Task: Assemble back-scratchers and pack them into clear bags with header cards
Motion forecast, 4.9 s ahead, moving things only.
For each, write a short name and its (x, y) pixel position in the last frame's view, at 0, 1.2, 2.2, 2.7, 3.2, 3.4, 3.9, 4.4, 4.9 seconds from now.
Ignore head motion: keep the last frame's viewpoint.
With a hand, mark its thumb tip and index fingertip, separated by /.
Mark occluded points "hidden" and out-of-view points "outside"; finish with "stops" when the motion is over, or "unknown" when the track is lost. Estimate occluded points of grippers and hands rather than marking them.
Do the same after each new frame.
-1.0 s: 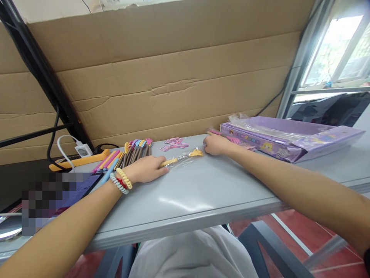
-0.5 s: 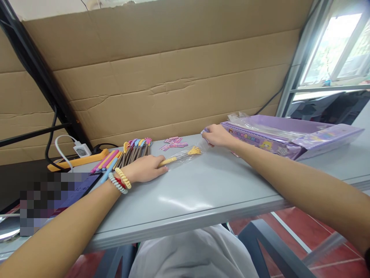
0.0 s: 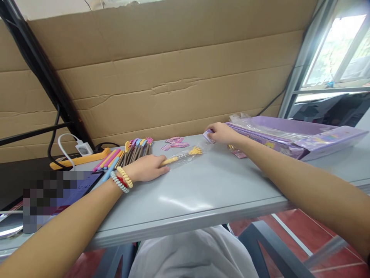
small pink-purple header card: (208, 136) (205, 137) (211, 136) (211, 134) (209, 136) (209, 139) (212, 141) (213, 142) (214, 143)
right hand: (210, 136)/(206, 136) (205, 139)/(206, 138) (214, 140)/(212, 140) (214, 138)/(213, 136) (207, 139)/(210, 132) (207, 142)/(208, 133) (207, 140)/(210, 143) (210, 146)/(214, 146) (210, 143)/(215, 145)

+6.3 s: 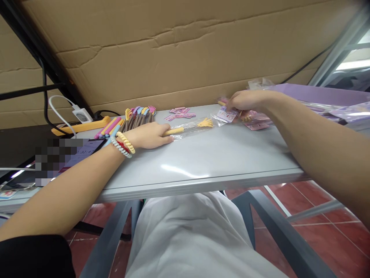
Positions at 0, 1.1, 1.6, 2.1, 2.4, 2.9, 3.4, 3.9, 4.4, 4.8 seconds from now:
small pink-purple header card: (226, 115) hidden (225, 115) (222, 118) (219, 120) (220, 116) (218, 115) (215, 110) stops

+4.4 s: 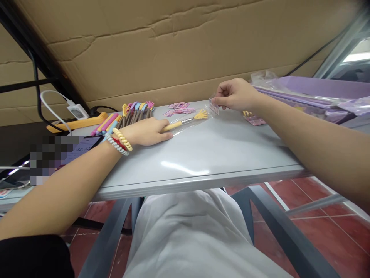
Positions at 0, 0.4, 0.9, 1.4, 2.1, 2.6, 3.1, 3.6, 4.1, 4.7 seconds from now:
small pink-purple header card: (214, 107) (216, 106) (216, 110) (215, 114) (214, 105) (215, 103) (212, 109) (212, 112) stops
right hand: (211, 105)/(221, 102) (213, 103)/(217, 96) (213, 110)/(218, 109) (216, 119)/(217, 113) (220, 106)/(223, 105) (219, 102)/(220, 102) (212, 112)/(219, 113) (209, 117)/(212, 110) (210, 119)/(221, 119) (206, 118)/(219, 118)

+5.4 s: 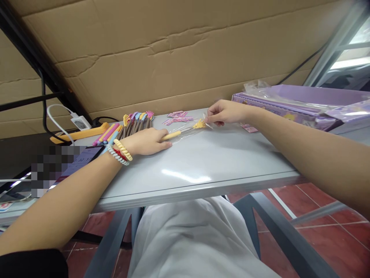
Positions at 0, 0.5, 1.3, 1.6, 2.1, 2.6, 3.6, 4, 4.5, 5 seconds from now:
small pink-purple header card: (208, 120) (209, 120) (210, 117) (211, 118) (214, 114) (215, 110) (218, 110) stops
right hand: (203, 124)/(216, 123) (208, 126)/(216, 123) (211, 123)/(218, 120) (214, 125)/(217, 120) (218, 118)/(219, 115) (220, 110)/(215, 105) (222, 110)/(218, 108) (220, 111)/(217, 108) (218, 111)/(216, 109) (217, 113)/(213, 113)

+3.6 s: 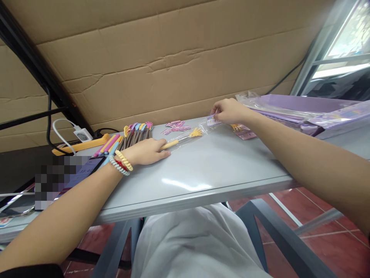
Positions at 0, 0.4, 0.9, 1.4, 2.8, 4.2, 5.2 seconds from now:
small pink-purple header card: (213, 120) (212, 120) (212, 120) (212, 122) (205, 114) (206, 126) (216, 123)
right hand: (217, 119)/(213, 117) (215, 121)/(211, 117) (213, 120)/(211, 119) (212, 122)/(209, 122) (203, 112)/(207, 115) (212, 129)/(212, 129) (220, 125)/(216, 119)

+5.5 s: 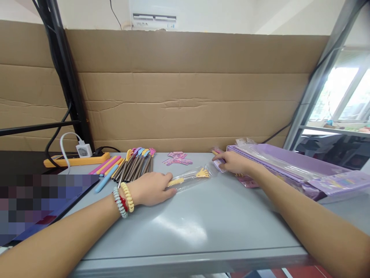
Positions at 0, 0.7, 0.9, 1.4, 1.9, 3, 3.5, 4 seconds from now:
small pink-purple header card: (219, 164) (218, 156) (214, 166) (213, 169) (217, 153) (221, 159) (217, 163) (218, 166)
right hand: (223, 166)/(213, 162) (215, 155)/(222, 154) (212, 164)/(213, 158) (216, 170)/(215, 171) (216, 155)/(219, 158) (216, 162)/(216, 156) (209, 165)/(212, 160) (217, 164)/(214, 162)

